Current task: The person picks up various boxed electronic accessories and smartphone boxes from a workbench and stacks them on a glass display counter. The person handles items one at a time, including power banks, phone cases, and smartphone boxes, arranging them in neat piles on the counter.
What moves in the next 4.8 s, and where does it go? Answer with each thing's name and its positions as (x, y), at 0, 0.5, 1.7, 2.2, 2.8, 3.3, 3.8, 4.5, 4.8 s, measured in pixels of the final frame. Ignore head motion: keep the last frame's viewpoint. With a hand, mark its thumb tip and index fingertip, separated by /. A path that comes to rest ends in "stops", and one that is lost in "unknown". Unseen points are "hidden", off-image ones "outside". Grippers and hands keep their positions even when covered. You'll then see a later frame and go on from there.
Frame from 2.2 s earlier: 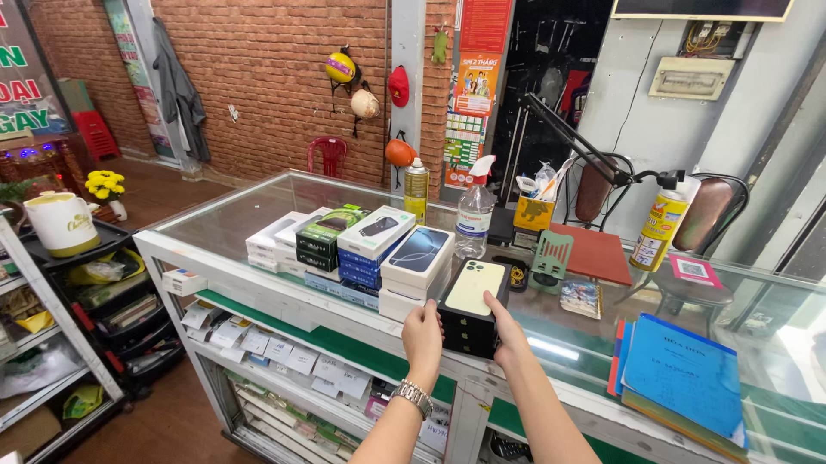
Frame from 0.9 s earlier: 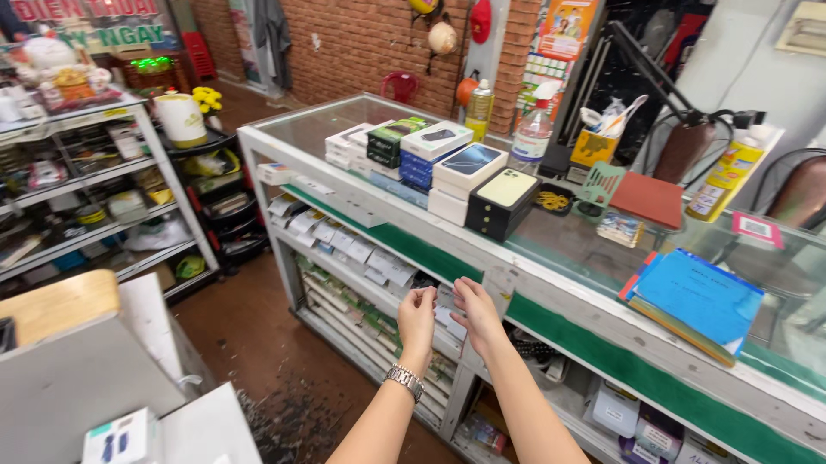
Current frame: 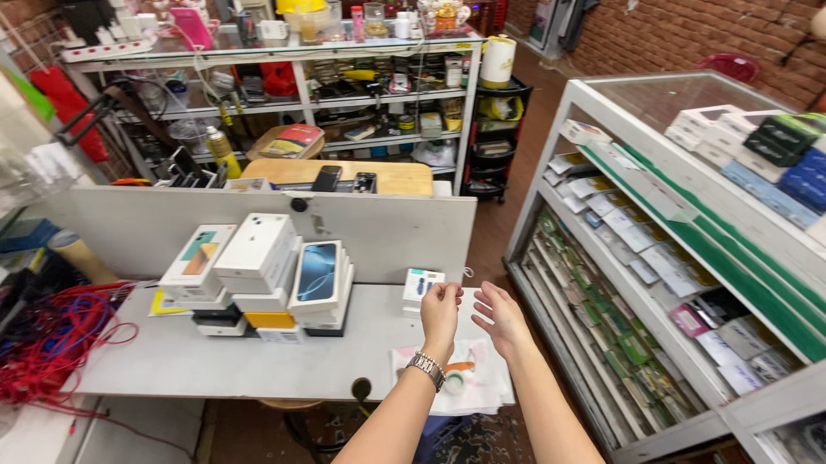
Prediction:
stack of white iPhone boxes with blue screen picture: (320, 284) (320, 284) (336, 273) (345, 270) (452, 291) (737, 367) outside outside outside
left hand: (454, 286)/(461, 290) (312, 294)/(315, 303) (313, 271)/(316, 280) (331, 274)/(340, 287) (433, 278)/(443, 288) (678, 326)/(673, 345) outside outside outside
right hand: (486, 286)/(483, 285) (384, 277)/(389, 291) (365, 268)/(353, 293) (365, 267)/(360, 282) (480, 290)/(461, 295) (765, 373)/(706, 363) outside outside outside

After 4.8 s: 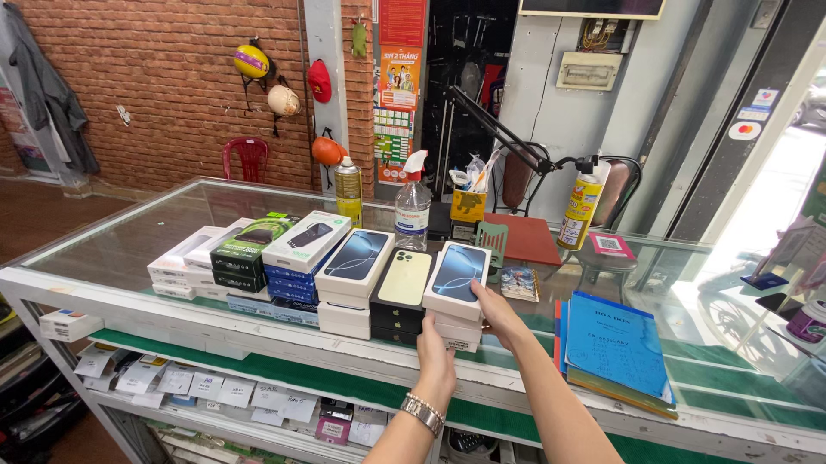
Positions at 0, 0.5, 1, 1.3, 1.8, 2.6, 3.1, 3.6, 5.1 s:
left hand: (431, 318)/(444, 315) (423, 315)/(402, 327) (404, 413)/(413, 401) outside outside unknown
right hand: (476, 285)/(475, 285) (480, 287)/(494, 281) (449, 398)/(444, 387) outside outside unknown

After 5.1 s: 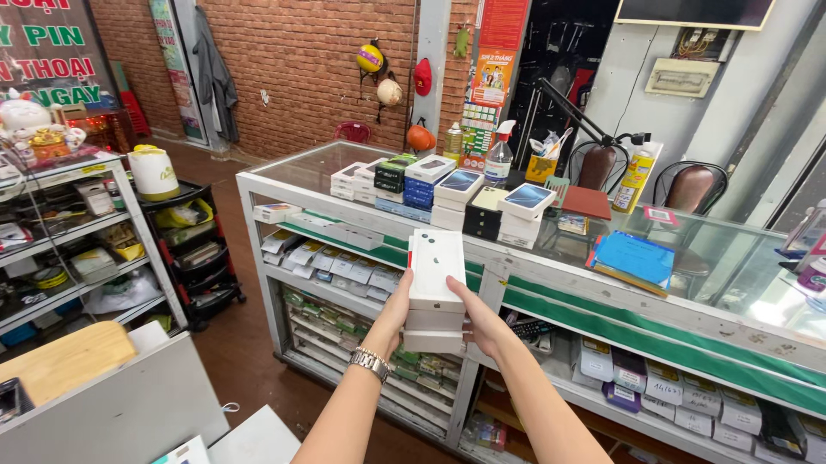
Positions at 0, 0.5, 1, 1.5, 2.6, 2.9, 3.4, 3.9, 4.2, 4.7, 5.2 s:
stack of white iPhone boxes with Apple logo: (436, 286) (479, 185) (490, 157) (491, 154) (497, 166) stops
left hand: (409, 270)/(425, 282) (448, 180)/(459, 190) (463, 159)/(473, 168) (468, 153)/(473, 165) (484, 158)/(475, 158) (490, 161)/(477, 155) (462, 212)/(464, 210) (396, 285)/(399, 284) (318, 325)/(319, 323) outside outside
right hand: (452, 279)/(446, 292) (494, 185)/(487, 196) (506, 155)/(495, 171) (504, 149)/(493, 168) (503, 160)/(509, 166) (502, 164)/(518, 169) (488, 205)/(491, 205) (410, 278)/(407, 277) (330, 319)/(326, 318) outside outside

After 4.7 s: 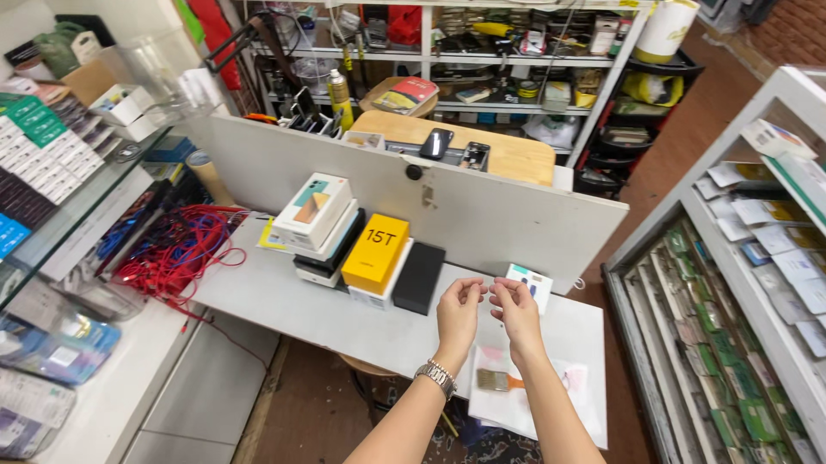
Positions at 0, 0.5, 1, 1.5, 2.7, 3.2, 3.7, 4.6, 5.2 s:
yellow 15T box stacked with a white box: (377, 258) (377, 258) (382, 250) (378, 258) (715, 425) outside outside outside outside
left hand: (475, 286)/(481, 283) (353, 275)/(344, 275) (353, 245)/(360, 263) (362, 258)/(366, 271) (701, 402)/(697, 404) outside outside outside outside
right hand: (500, 288)/(496, 283) (418, 271)/(425, 275) (383, 256)/(390, 275) (380, 264)/(392, 271) outside/(746, 443) outside unknown

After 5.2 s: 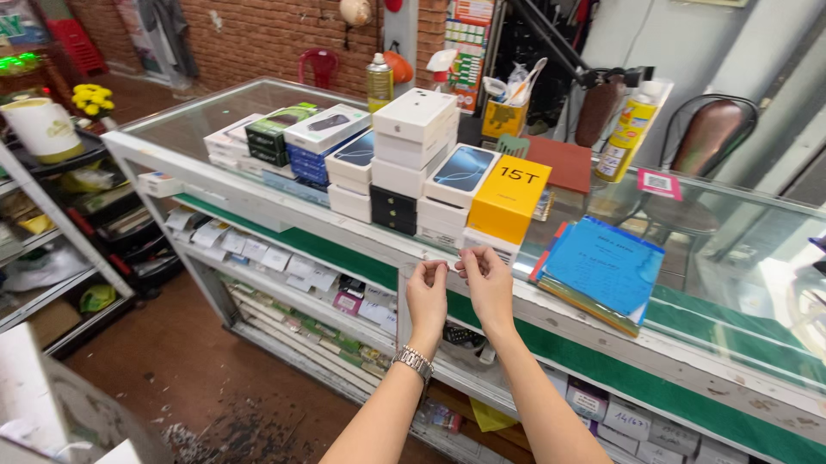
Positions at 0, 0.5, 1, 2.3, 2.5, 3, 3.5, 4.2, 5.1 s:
white Redmi box with teal and orange phone picture: outside outside outside outside outside outside outside outside (378, 322)
white iPhone box with dark gray screen picture: outside outside outside outside outside outside outside outside (353, 292)
left hand: (444, 265)/(445, 266) (325, 314)/(326, 317) outside outside outside outside outside outside (348, 330)/(362, 304)
right hand: (465, 250)/(461, 253) (338, 306)/(334, 307) outside outside outside outside outside outside (429, 343)/(427, 325)

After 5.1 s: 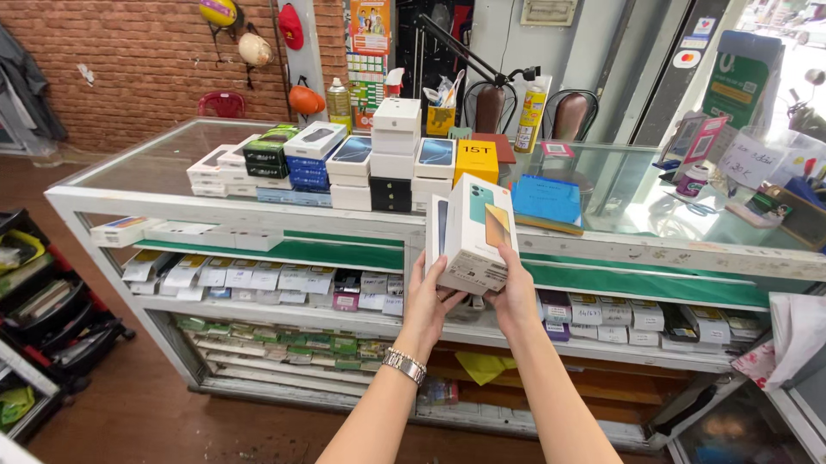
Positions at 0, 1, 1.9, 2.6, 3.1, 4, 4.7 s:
white Redmi box with teal and orange phone picture: (481, 233) (481, 142) (484, 133) hidden hidden hidden hidden
white iPhone box with dark gray screen picture: (439, 232) (439, 151) (445, 135) (445, 135) hidden hidden hidden
left hand: (440, 262)/(429, 252) (427, 164)/(428, 172) (442, 215)/(443, 219) (336, 320)/(339, 325) outside unknown
right hand: (505, 249)/(490, 247) (490, 148)/(494, 157) (462, 211)/(466, 206) (358, 304)/(354, 299) outside/(174, 459) outside outside

